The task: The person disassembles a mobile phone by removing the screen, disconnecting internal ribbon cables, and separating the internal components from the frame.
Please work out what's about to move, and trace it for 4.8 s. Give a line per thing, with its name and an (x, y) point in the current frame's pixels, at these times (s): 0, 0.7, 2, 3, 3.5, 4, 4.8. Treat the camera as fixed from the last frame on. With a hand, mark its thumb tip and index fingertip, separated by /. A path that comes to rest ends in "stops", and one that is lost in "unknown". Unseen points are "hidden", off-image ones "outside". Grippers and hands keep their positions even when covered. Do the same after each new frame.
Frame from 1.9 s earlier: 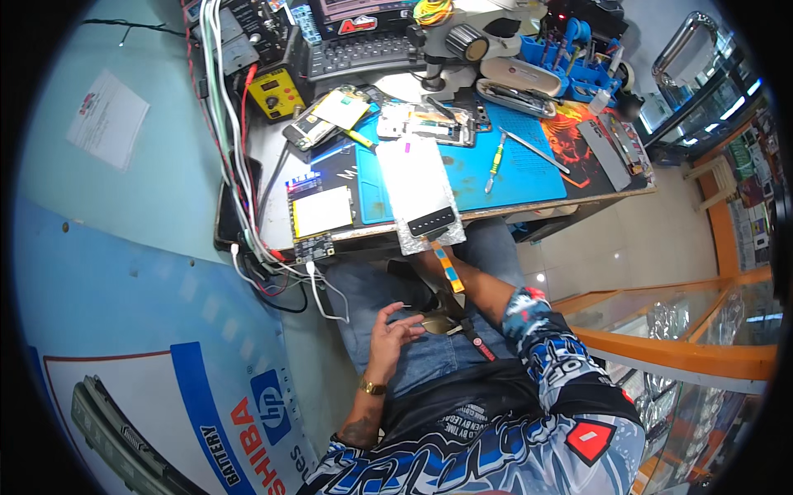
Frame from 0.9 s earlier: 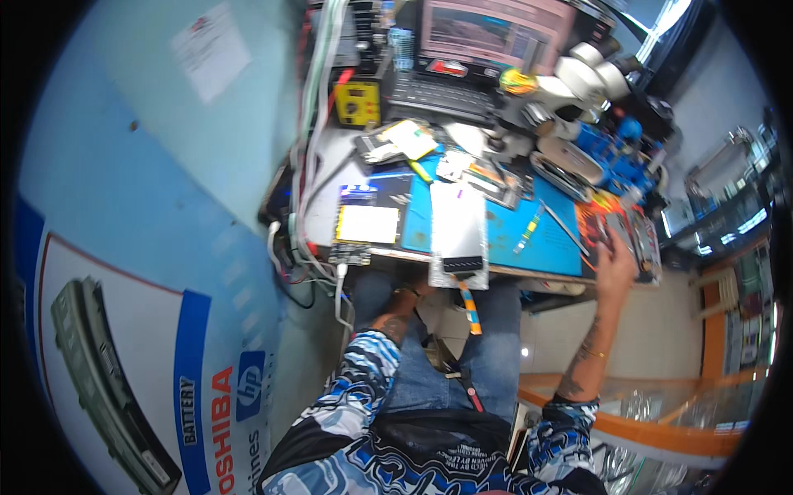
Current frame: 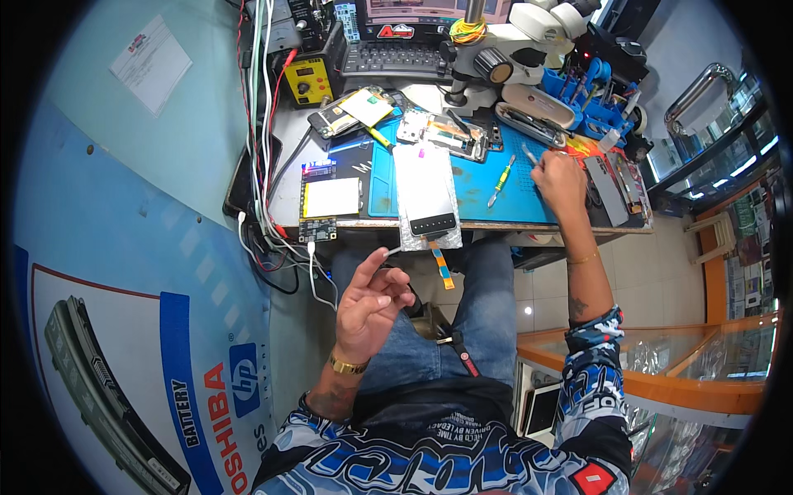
metal tweezers: (535, 166) (484, 247) (497, 224) (468, 222) stops
thin white adhesive strip: (395, 250) (427, 250) (453, 223) (436, 226) stops
left hand: (385, 302)/(383, 250) (400, 299)/(414, 245) (405, 248)/(405, 235) (432, 260)/(415, 246) (431, 260)/(421, 240) (429, 260)/(425, 239) (426, 261)/(429, 239)
right hand: (541, 165)/(547, 166) (490, 259)/(482, 241) (504, 235)/(495, 226) (484, 244)/(472, 233) stops

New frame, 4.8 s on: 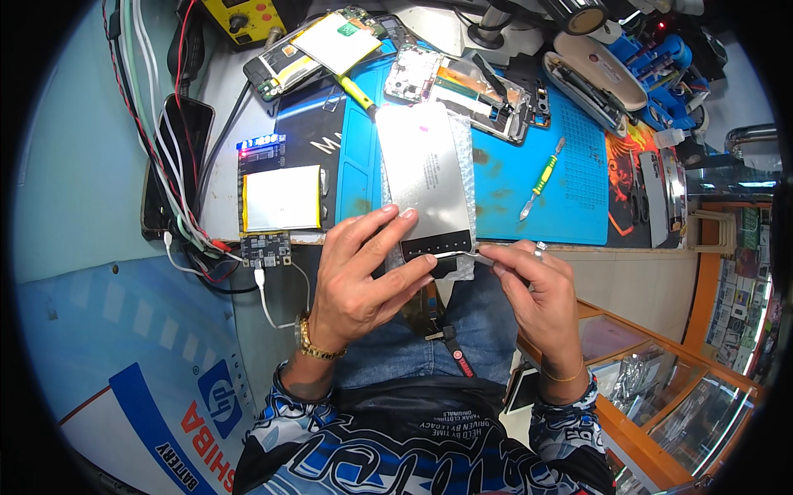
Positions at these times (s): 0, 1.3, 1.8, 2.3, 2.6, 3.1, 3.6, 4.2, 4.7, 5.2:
metal tweezers: (496, 264) (498, 261) (541, 248) (481, 293) (452, 306) (484, 287) (487, 264) (474, 272) stops
left hand: (420, 280)/(428, 259) (416, 276)/(430, 255) (422, 271)/(432, 250) (424, 263)/(425, 236) (426, 260)/(424, 235) (424, 260)/(424, 237) (414, 260)/(425, 237) unknown
right hand: (502, 269)/(487, 247) (507, 268)/(494, 245) (537, 262)/(532, 234) (488, 270)/(460, 244) (467, 277)/(440, 249) (496, 265)/(470, 234) (485, 265)/(477, 236) (483, 269)/(470, 246) (483, 268)/(461, 247) (489, 269)/(461, 246)

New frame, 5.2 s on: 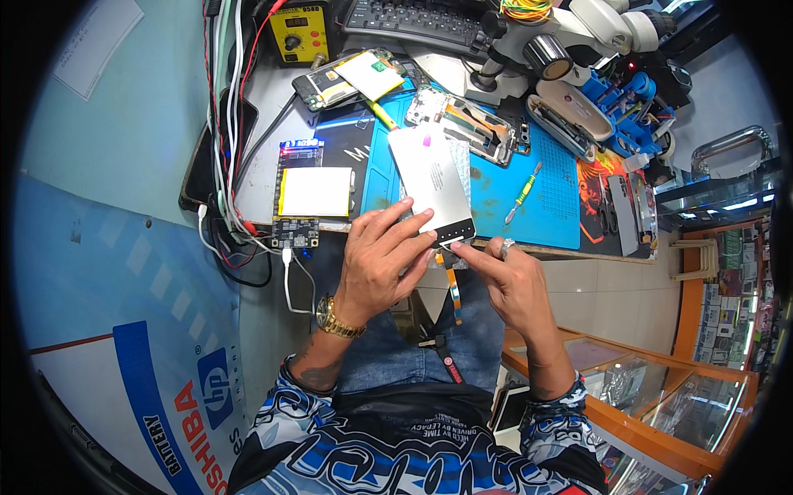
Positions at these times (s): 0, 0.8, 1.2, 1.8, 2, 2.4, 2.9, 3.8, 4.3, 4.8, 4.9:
metal tweezers: (466, 257) (487, 247) (535, 249) (653, 263) (651, 226) (624, 214) (577, 198) (581, 210) stops
thin white adhesive strip: (451, 241) (464, 238) (530, 230) hidden hidden hidden hidden hidden hidden hidden hidden
right hand: (480, 267)/(459, 244) (496, 261)/(481, 234) (536, 263)/(533, 237) (648, 269)/(655, 255) (651, 231)/(653, 221) (645, 207)/(651, 203) (575, 202)/(581, 188) (449, 309)/(445, 289) (430, 315)/(421, 296) stops

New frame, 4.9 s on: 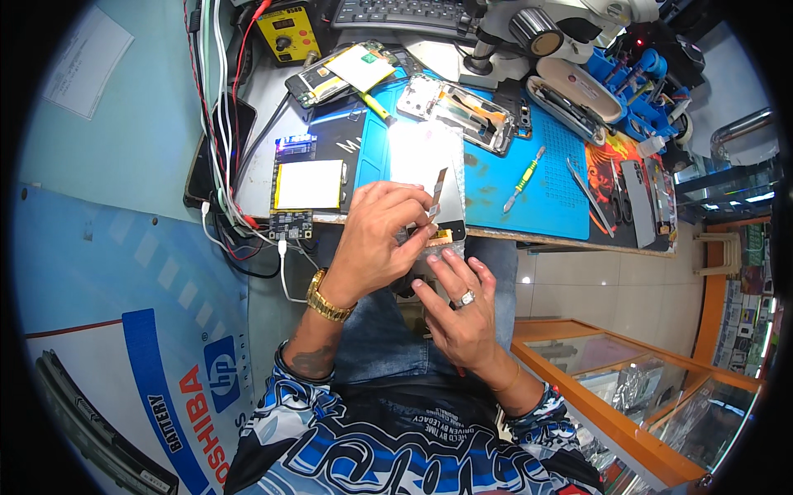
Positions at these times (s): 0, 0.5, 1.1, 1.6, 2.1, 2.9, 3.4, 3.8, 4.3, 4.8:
phone screen panel with orange ribbon cable: (430, 183) (428, 179) (424, 181) (427, 178) (430, 188) (443, 210) (439, 216) (440, 227) (414, 232) (426, 195)
left hand: (428, 232)/(422, 227) (422, 223)/(428, 214) (426, 221)/(427, 158) (430, 244)/(435, 225) (425, 253)/(432, 245) (426, 278)/(430, 254) (429, 282)/(433, 266) (429, 289)/(431, 273) (410, 288)/(411, 270) (422, 243)/(412, 210)
right hand: (428, 308)/(418, 284) (428, 289)/(416, 261) (461, 268)/(450, 241) (462, 229)/(466, 201) (449, 240)/(439, 221) (446, 277)/(446, 251) (443, 285)/(447, 251) (461, 278)/(465, 238) (481, 146)/(475, 80) (479, 146)/(477, 72)

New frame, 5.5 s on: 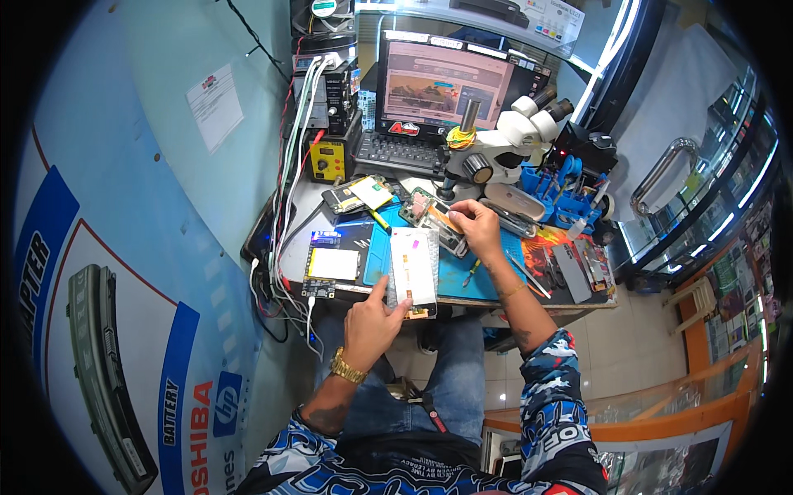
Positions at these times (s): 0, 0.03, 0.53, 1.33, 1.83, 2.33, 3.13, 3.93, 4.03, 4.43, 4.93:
phone screen panel with orange ribbon cable: (414, 272) (414, 272) (408, 321) (406, 301) (405, 299) (395, 293) (351, 303) (382, 237) (384, 239) (414, 248) (413, 252)
phone frame with circuit board: (436, 222) (437, 221) (455, 262) (415, 355) (395, 361) (399, 340) (416, 233) (531, 288) (526, 302) (510, 320) (501, 318)
bubble wrap sleeve: (418, 266) (418, 266) (415, 288) (417, 289) (413, 291) (421, 310) (418, 256) stops
left hand: (407, 303)/(384, 279) (405, 301)/(382, 277) (425, 281)/(406, 253) (415, 286)/(384, 261) (420, 327)/(386, 288) (408, 313)/(387, 282) (315, 299)/(366, 278) (351, 231)/(401, 215) (358, 230)/(406, 215) (427, 257)/(392, 215) (454, 283)/(439, 249)
right hand: (451, 214)/(450, 210) (453, 214)/(452, 210) (481, 257)/(480, 254) (433, 350)/(434, 345) (424, 356)/(426, 348) (423, 339)/(427, 332) (435, 221)/(433, 217) (546, 292)/(545, 286) (544, 304)/(544, 300) (528, 323)/(530, 319) (517, 322)/(521, 317)

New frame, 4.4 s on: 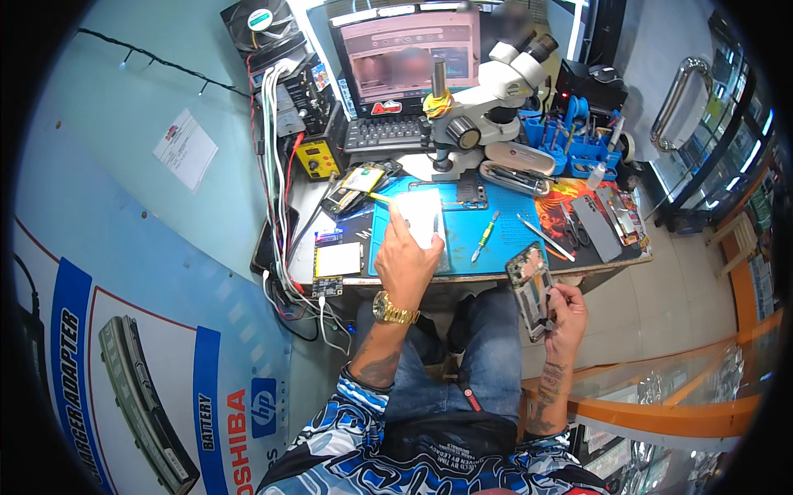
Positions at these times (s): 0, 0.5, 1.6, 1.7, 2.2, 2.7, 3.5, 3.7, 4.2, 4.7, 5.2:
phone screen panel with orange ribbon cable: (418, 229) (420, 232) (420, 232) (420, 232) (420, 232) (420, 232) (420, 232) (420, 232) (420, 232) (421, 237) (445, 230)
phone frame with circuit board: (533, 291) (517, 292) (434, 284) (423, 279) (435, 258) (444, 274) (415, 258) (409, 259) (356, 268) (348, 262) (365, 258)
left hand: (432, 237)/(387, 200) (460, 261)/(439, 228) (400, 280)/(422, 280) (389, 277)/(410, 276) (411, 247)/(426, 252) (428, 302)/(415, 277) (398, 284)/(400, 278) (400, 289)/(406, 285) (362, 294)/(360, 262) (357, 284)/(346, 252) (358, 273)/(366, 246)
right hand: (553, 292)/(556, 287) (537, 294)/(541, 288) (617, 220)/(619, 207) (618, 219)/(621, 204) (484, 269)/(480, 255) (449, 301)/(446, 285) (417, 305)/(431, 256) (411, 309)/(438, 249) (388, 304)/(409, 244) (411, 253)/(438, 197) (449, 234)/(452, 213)

